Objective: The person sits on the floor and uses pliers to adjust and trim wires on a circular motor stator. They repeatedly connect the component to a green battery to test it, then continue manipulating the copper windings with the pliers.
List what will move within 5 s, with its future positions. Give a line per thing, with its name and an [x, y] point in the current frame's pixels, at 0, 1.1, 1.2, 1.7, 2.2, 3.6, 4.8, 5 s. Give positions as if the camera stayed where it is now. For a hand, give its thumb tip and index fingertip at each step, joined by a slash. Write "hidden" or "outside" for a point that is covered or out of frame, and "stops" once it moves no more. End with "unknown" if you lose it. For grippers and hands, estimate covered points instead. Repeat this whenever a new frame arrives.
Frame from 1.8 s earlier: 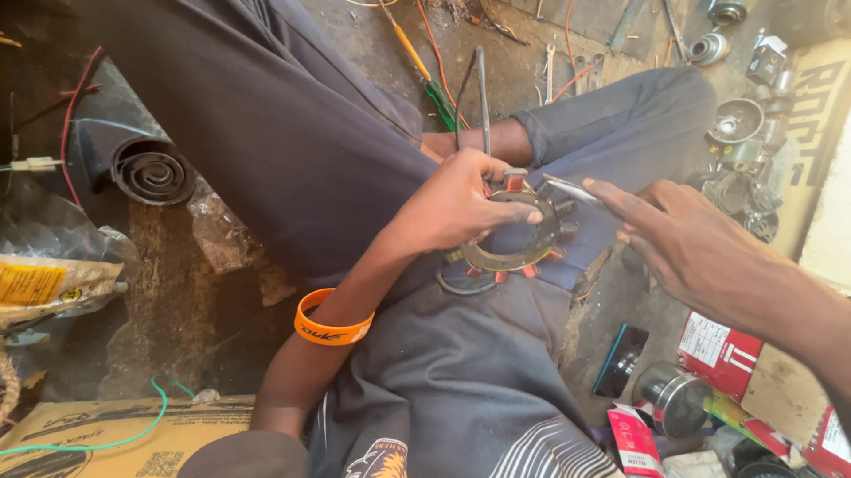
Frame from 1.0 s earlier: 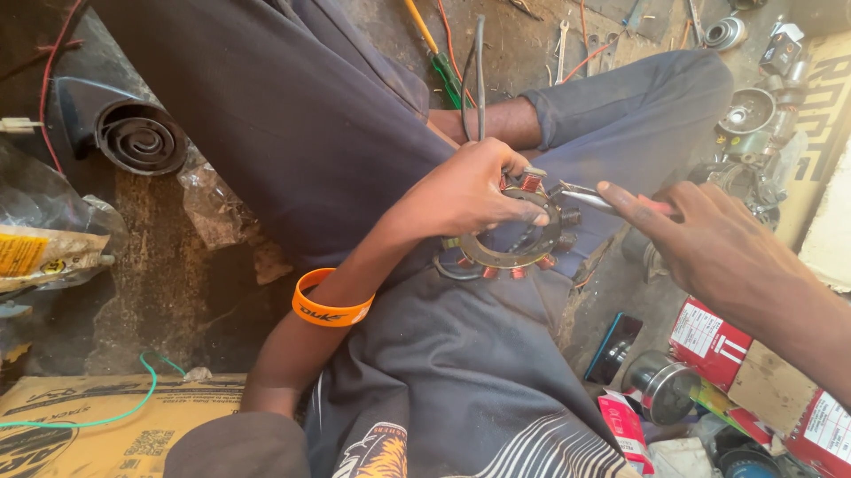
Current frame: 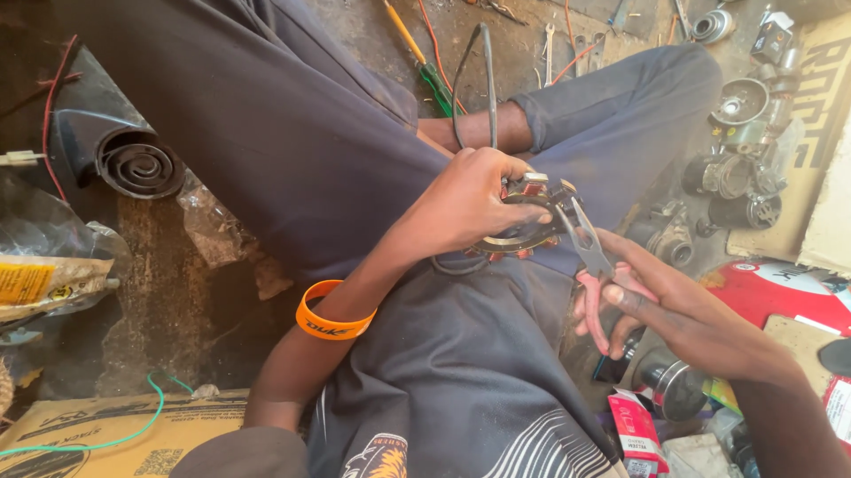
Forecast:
circular motor stator with copper windings: [523, 216] [529, 200] [530, 202] [522, 205] [524, 205] [538, 197] [538, 193] [545, 198]
needle-nose pliers with pink handles: [594, 263] [570, 251] [575, 251] [575, 254] [563, 245] [606, 244] [589, 241] [642, 196]
left hand: [545, 214]/[538, 215] [547, 196]/[542, 193] [549, 193]/[547, 189] [544, 196]/[536, 196] [545, 196]/[539, 198] [547, 207]/[524, 197] [540, 205]/[521, 194] [546, 205]/[529, 196]
right hand: [608, 289]/[576, 235] [588, 265]/[550, 211] [590, 257]/[556, 211] [590, 270]/[552, 225] [566, 261]/[545, 206] [616, 270]/[589, 212] [581, 255]/[559, 228] [642, 234]/[613, 202]

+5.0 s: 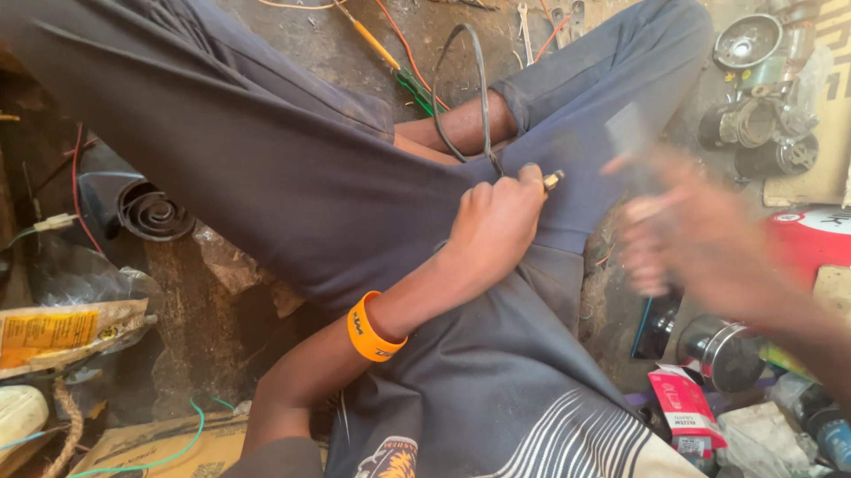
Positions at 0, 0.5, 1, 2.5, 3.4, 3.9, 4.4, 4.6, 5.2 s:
circular motor stator with copper windings: [543, 183] [513, 199] [513, 198] [492, 220] [438, 130] [425, 104] [449, 1] outside outside
needle-nose pliers with pink handles: [638, 166] [616, 200] [601, 197] [571, 206] [496, 174] [487, 160] [473, 101] [458, 66] [422, 78]
left hand: [544, 190]/[526, 184] [537, 191]/[527, 184] [539, 199]/[528, 195] [543, 155]/[542, 136] [522, 91]/[522, 81] [419, 84]/[368, 60] outside outside outside
right hand: [643, 206]/[610, 177] [621, 228]/[601, 213] [671, 240]/[615, 186] [655, 206]/[577, 195] [505, 188]/[502, 183] [499, 172]/[490, 182] [480, 120]/[466, 94] [459, 92]/[443, 78] [422, 99]/[405, 71]

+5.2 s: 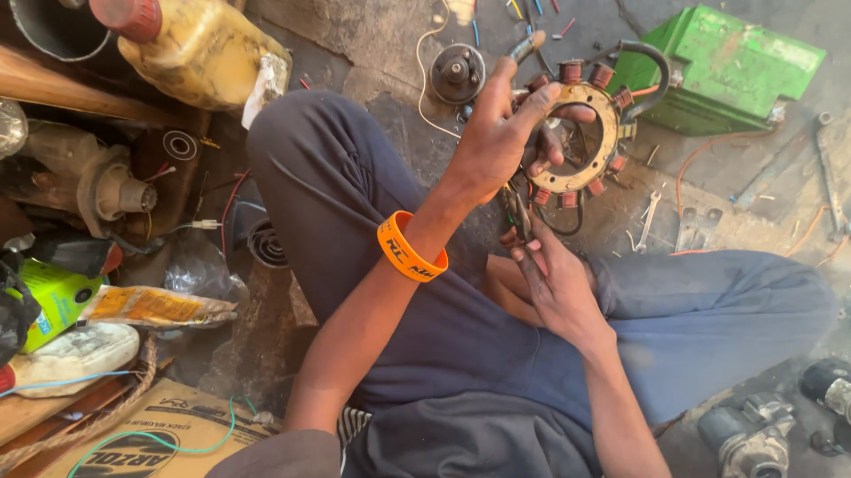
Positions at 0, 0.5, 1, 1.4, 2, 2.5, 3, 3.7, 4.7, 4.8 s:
circular motor stator with copper windings: [574, 137] [559, 141] [553, 135] [553, 137] [550, 141] [557, 125] [543, 118] [531, 103] [535, 106] [538, 103]
left hand: [550, 90]/[543, 41] [554, 98]/[546, 47] [551, 95]/[540, 69] [562, 108]/[550, 62] [556, 105]/[545, 64] [519, 80]/[527, 66] [526, 87]/[519, 93] [547, 97]/[534, 100] [555, 107]/[544, 105] [557, 107]/[548, 105]
right hand: [518, 251]/[515, 218] [515, 253]/[521, 213] [515, 250]/[522, 207] [513, 256]/[516, 210] [511, 259]/[509, 230] [504, 251]/[498, 240] [535, 257]/[545, 202] [530, 245]/[547, 192] [523, 245]/[551, 194] [522, 246]/[549, 194]

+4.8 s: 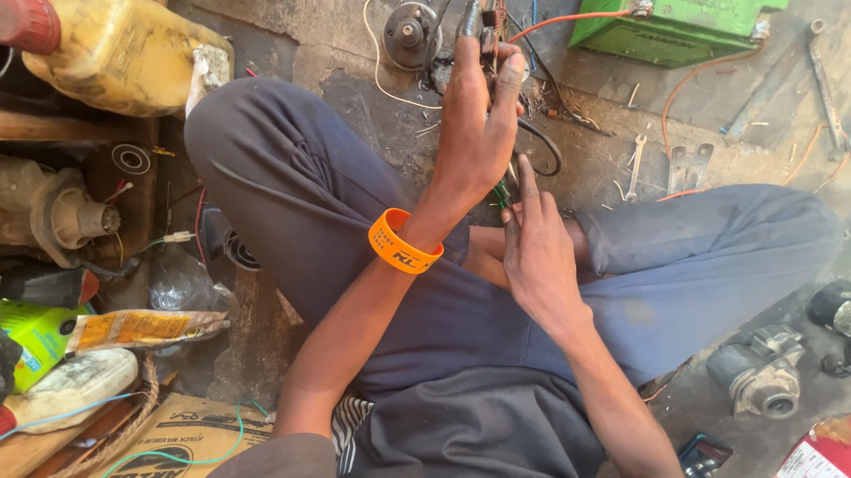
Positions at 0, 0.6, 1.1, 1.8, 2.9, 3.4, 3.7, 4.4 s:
circular motor stator with copper windings: [497, 56] [499, 77] [503, 80] [515, 112] [539, 125] [517, 115] [517, 113] [531, 101]
needle-nose pliers with pink handles: [513, 189] [509, 200] [517, 190] [572, 190] [612, 174] [535, 193] [530, 192] [546, 198]
left hand: [518, 58]/[509, 56] [497, 57]/[490, 55] [502, 65]/[498, 61] [490, 79]/[492, 73] [507, 98]/[515, 88] [462, 88]/[473, 86] [459, 89]/[472, 87] [501, 102]/[504, 86]
right hand: [507, 216]/[528, 156] [503, 225]/[508, 189] [512, 219]/[527, 171] [532, 204]/[550, 191] [575, 195]/[589, 171] [540, 220]/[544, 178] [534, 216]/[539, 168] [534, 212]/[527, 212]

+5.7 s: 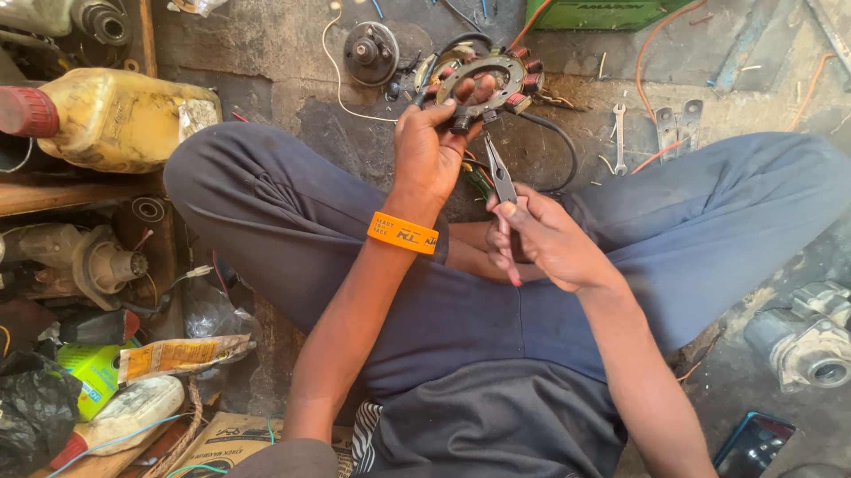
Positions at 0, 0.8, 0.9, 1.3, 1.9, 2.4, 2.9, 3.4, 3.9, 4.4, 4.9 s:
circular motor stator with copper windings: [487, 85] [487, 98] [498, 99] [522, 122] [536, 105] [518, 145] [510, 135] [506, 125] [499, 123] [482, 141] [477, 145]
needle-nose pliers with pink handles: [505, 194] [532, 216] [544, 214] [554, 211] [658, 171] [638, 168] [618, 210] [608, 238] [631, 248] [656, 162] [590, 144]
left hand: [449, 103]/[446, 79] [474, 96]/[446, 73] [466, 125]/[442, 75] [511, 92]/[569, 53] [544, 105]/[567, 30] [556, 154]/[576, 20] [561, 136]/[568, 5] [553, 122]/outside [539, 116]/[541, 10] [521, 133]/[507, 62] [523, 145]/[507, 71]
right hand: [508, 207]/[494, 214] [535, 222]/[518, 227] [549, 217]/[531, 220] [563, 218]/[544, 221] [641, 177]/[637, 175] [643, 205]/[638, 150] [608, 238]/[602, 233] [613, 260]/[609, 257] [638, 278]/[630, 274] [666, 188]/[657, 137] [624, 169]/[574, 118]

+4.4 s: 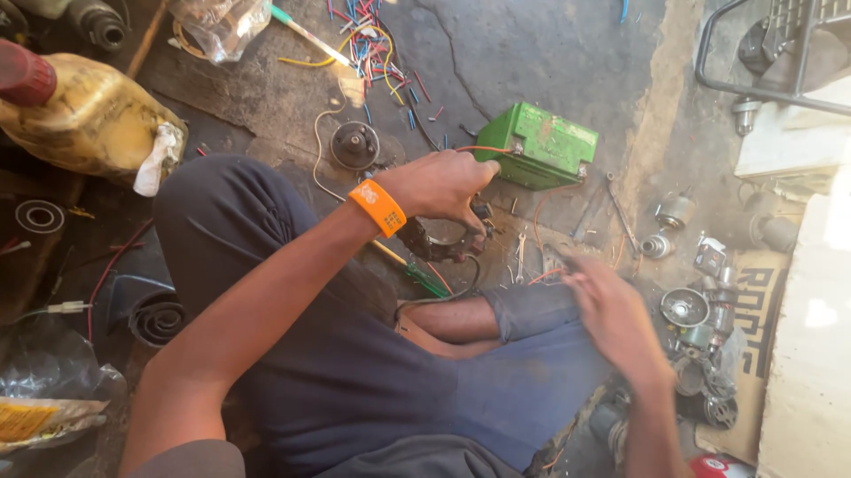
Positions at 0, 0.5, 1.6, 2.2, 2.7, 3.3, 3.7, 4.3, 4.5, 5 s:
needle-nose pliers with pink handles: [569, 266] [531, 246] [541, 279] [624, 306] [523, 285] [516, 247] [532, 277] [544, 280] [567, 297] [599, 321]
left hand: [478, 231]/[475, 182] [483, 239]/[476, 187] [487, 222]/[476, 177] [481, 239]/[484, 192] [475, 222]/[464, 178] [471, 233]/[469, 185] [491, 217]/[489, 172] [489, 230]/[479, 188] [488, 235]/[484, 193] [483, 217]/[468, 171]
right hand: [576, 283]/[570, 250] [550, 267]/[525, 227] [543, 298]/[543, 281] [607, 303]/[607, 293] [526, 310]/[525, 277] [517, 266]/[523, 250] [531, 296]/[536, 280] [541, 290]/[545, 278] [572, 319]/[567, 304] [591, 335]/[591, 319]

